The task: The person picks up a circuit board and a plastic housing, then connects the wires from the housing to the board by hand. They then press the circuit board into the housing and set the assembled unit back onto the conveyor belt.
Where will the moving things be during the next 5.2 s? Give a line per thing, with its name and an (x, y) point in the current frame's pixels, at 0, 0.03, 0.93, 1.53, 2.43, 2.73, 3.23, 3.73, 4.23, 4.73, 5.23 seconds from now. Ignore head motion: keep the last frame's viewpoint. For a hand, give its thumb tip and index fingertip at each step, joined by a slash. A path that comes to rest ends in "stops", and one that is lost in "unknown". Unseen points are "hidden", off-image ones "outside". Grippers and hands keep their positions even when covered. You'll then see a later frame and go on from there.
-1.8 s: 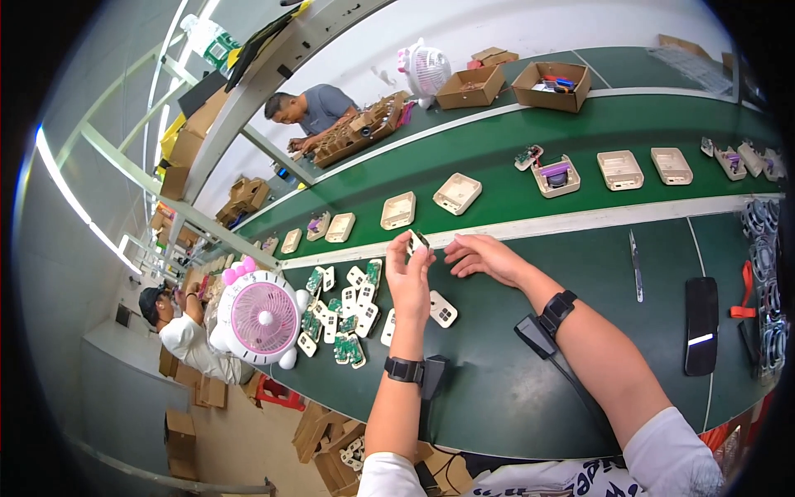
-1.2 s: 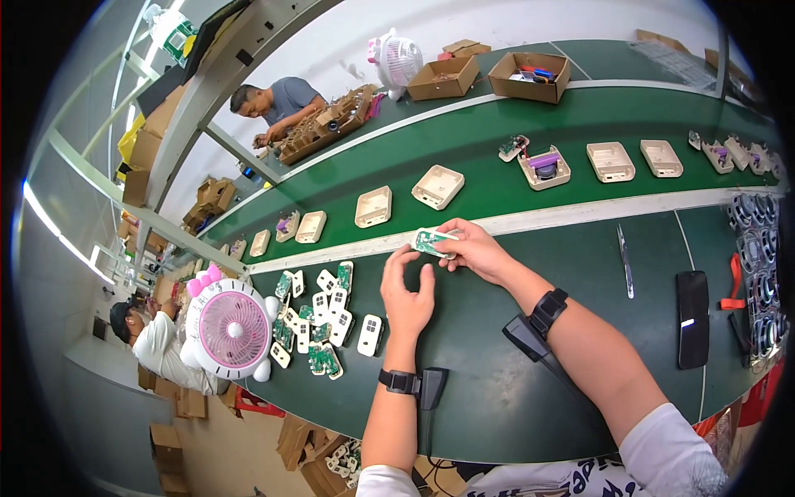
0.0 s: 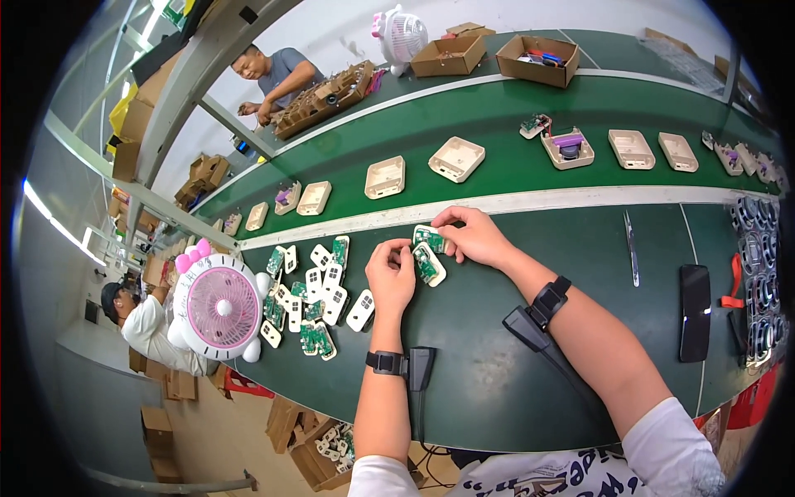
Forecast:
green circuit board on cream faceplate: (430, 239) (430, 239) (419, 248) (412, 243) (398, 247) (393, 247) (390, 246) (386, 245) (382, 245) (379, 244) (371, 243)
green circuit board on cream faceplate: (429, 265) (429, 265) (396, 262) (389, 259) (384, 258) (380, 258) (377, 257) (375, 254) (371, 255) (367, 255) (358, 254)
left hand: (411, 246)/(407, 243) (411, 245)/(406, 242) (417, 267)/(398, 246) (411, 267)/(387, 239) (408, 271)/(373, 238) (404, 269)/(372, 238) (398, 261)/(372, 234) (392, 262)/(371, 234) (388, 265)/(367, 236) (384, 260)/(366, 238) (375, 255)/(356, 241)
right hand: (440, 230)/(434, 227) (440, 230)/(434, 228) (428, 236)/(425, 235) (412, 257)/(416, 240) (410, 244)/(410, 242) (405, 248)/(404, 245) (400, 251)/(400, 245) (397, 253)/(393, 243) (394, 255)/(388, 244) (388, 253)/(385, 237) (384, 253)/(382, 241)

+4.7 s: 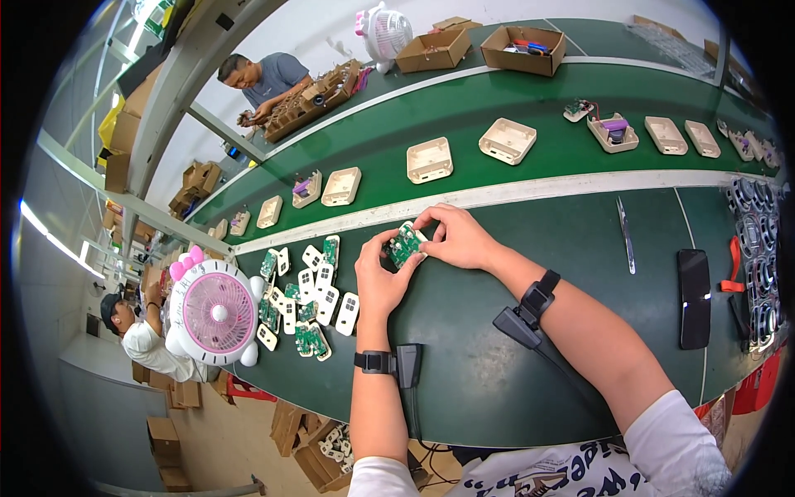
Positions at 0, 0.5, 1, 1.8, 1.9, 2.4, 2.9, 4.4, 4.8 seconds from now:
green circuit board on cream faceplate: (414, 239) (403, 238) (399, 234) (395, 233) (395, 233) (392, 232) (391, 233) (386, 233) (385, 234)
green circuit board on cream faceplate: (400, 251) (389, 251) (386, 248) (384, 244) (384, 244) (382, 245) hidden (377, 248) (375, 247)
left hand: (419, 256)/(397, 232) (408, 251)/(385, 236) (405, 252)/(382, 234) (403, 255)/(374, 229) stops
right hand: (425, 248)/(419, 230) (419, 248)/(416, 234) (413, 244)/(411, 234) (413, 243)/(408, 234) (413, 243)/(408, 234) (410, 244)/(404, 235) (409, 245)/(403, 236) (394, 241)/(397, 236) (393, 243)/(396, 237)

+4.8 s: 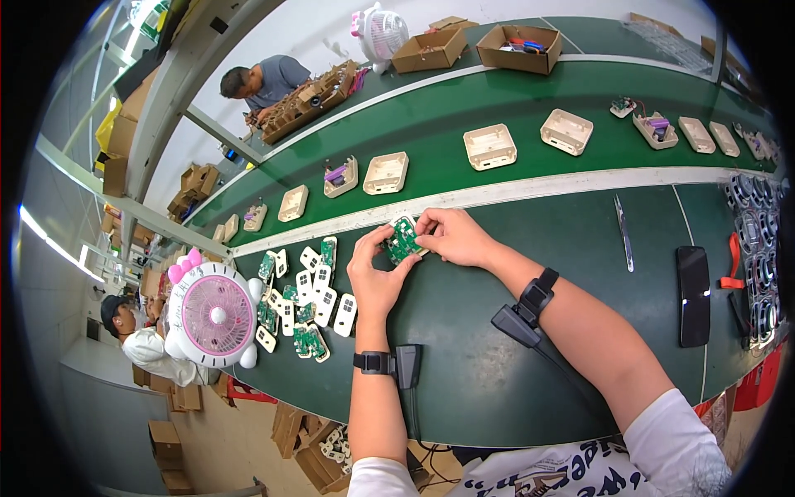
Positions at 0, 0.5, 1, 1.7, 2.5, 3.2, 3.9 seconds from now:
green circuit board on cream faceplate: (399, 248) (396, 248) (394, 249) (391, 247) (389, 248) (385, 247) (382, 248)
left hand: (416, 256)/(391, 229) (413, 256)/(388, 230) (410, 255)/(387, 231) (408, 256)/(379, 225) (403, 256)/(379, 225) (398, 255)/(378, 229) (395, 255)/(375, 231)
right hand: (419, 243)/(421, 237) (416, 243)/(419, 238) (414, 243)/(416, 237) (412, 238)/(413, 233) (409, 240)/(407, 224) (405, 240)/(403, 226) (401, 239)/(402, 229)

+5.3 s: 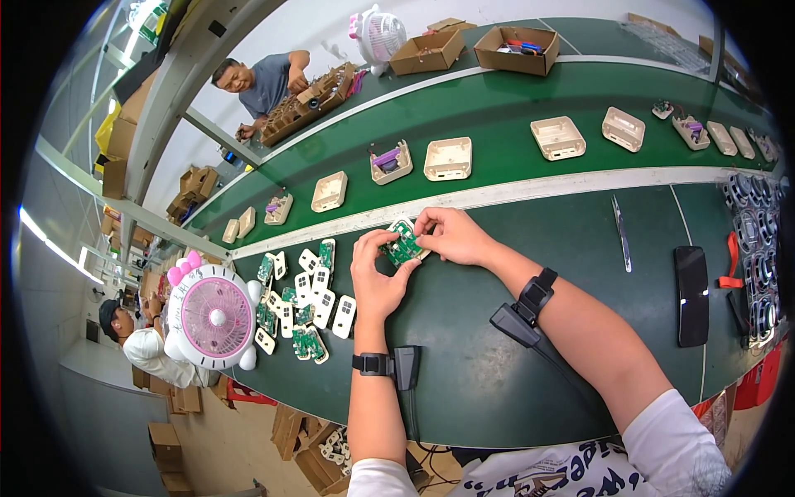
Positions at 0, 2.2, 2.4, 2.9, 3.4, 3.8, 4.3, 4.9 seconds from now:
green circuit board on cream faceplate: (410, 236) (400, 236) (398, 236) (396, 236) (393, 237) stops
green circuit board on cream faceplate: (400, 250) hidden (389, 251) (387, 250) (383, 251) stops
right hand: (418, 244)/(419, 236) (405, 248)/(409, 236) (406, 248)/(408, 235) (402, 248)/(405, 236) (400, 249)/(403, 236) (399, 248)/(402, 235) stops

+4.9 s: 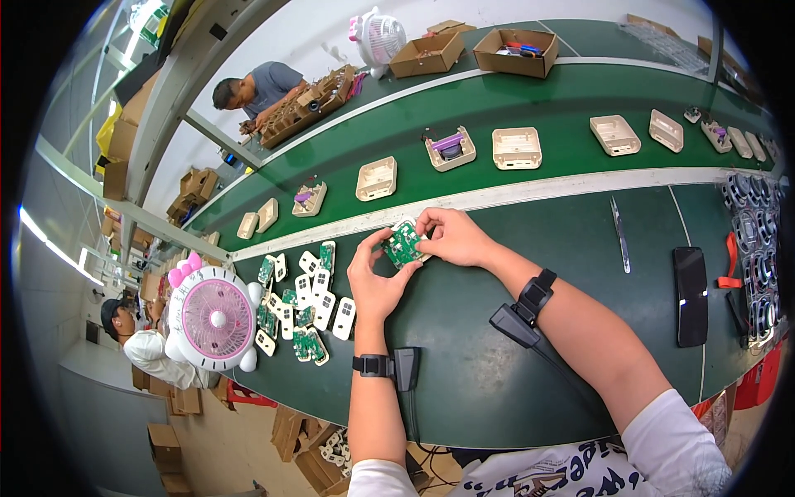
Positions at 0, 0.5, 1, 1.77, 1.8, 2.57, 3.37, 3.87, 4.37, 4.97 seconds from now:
green circuit board on cream faceplate: (400, 251) (397, 250) (394, 250) (391, 251) (391, 251) (387, 253) (383, 252) (382, 252) stops
left hand: (420, 261)/(389, 231) (417, 261)/(387, 230) (415, 261)/(385, 231) (408, 259)/(384, 233) (408, 259)/(384, 233) (404, 260)/(382, 235) stops
right hand: (418, 248)/(420, 236) (417, 247)/(417, 236) (414, 247)/(414, 235) (410, 247)/(411, 236) (410, 247)/(411, 236) (405, 246)/(408, 235) (404, 245)/(406, 235) stops

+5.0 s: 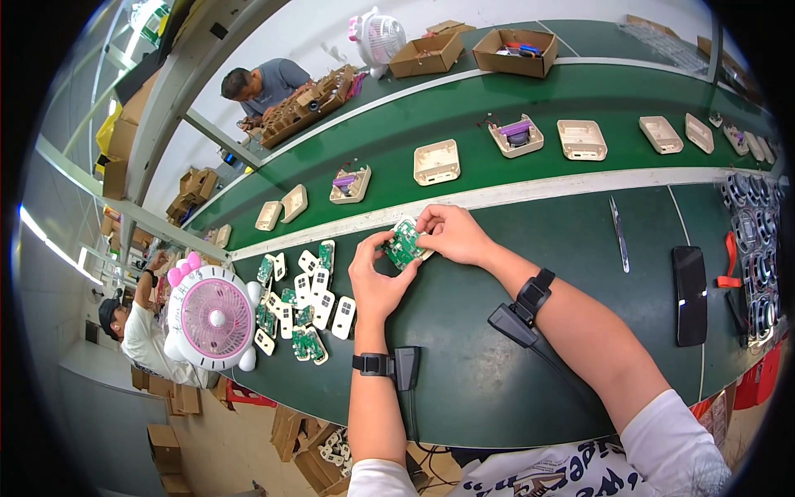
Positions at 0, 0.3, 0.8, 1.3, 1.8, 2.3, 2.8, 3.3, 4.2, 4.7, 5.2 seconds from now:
green circuit board on cream faceplate: (412, 236) (412, 234) (503, 150) (509, 147) (496, 140) (414, 238) (433, 280) (428, 230) (374, 244) (402, 246) (399, 249)
green circuit board on cream faceplate: (398, 253) (396, 253) (368, 261) (365, 266) (359, 267) (356, 269) stops
cream housing with purple battery and wires: (515, 135) (515, 135) (515, 135) (515, 135) (471, 174) (440, 201) (451, 244) (467, 259) stops
right hand: (418, 242)/(419, 233) (418, 238)/(420, 225) (492, 143)/(495, 151) (500, 160)/(513, 153) (492, 155)/(507, 153) (423, 264)/(431, 240) (449, 303)/(445, 280) (439, 256)/(435, 239) (421, 258)/(431, 252) (415, 240)/(419, 243) (415, 246)/(418, 243)

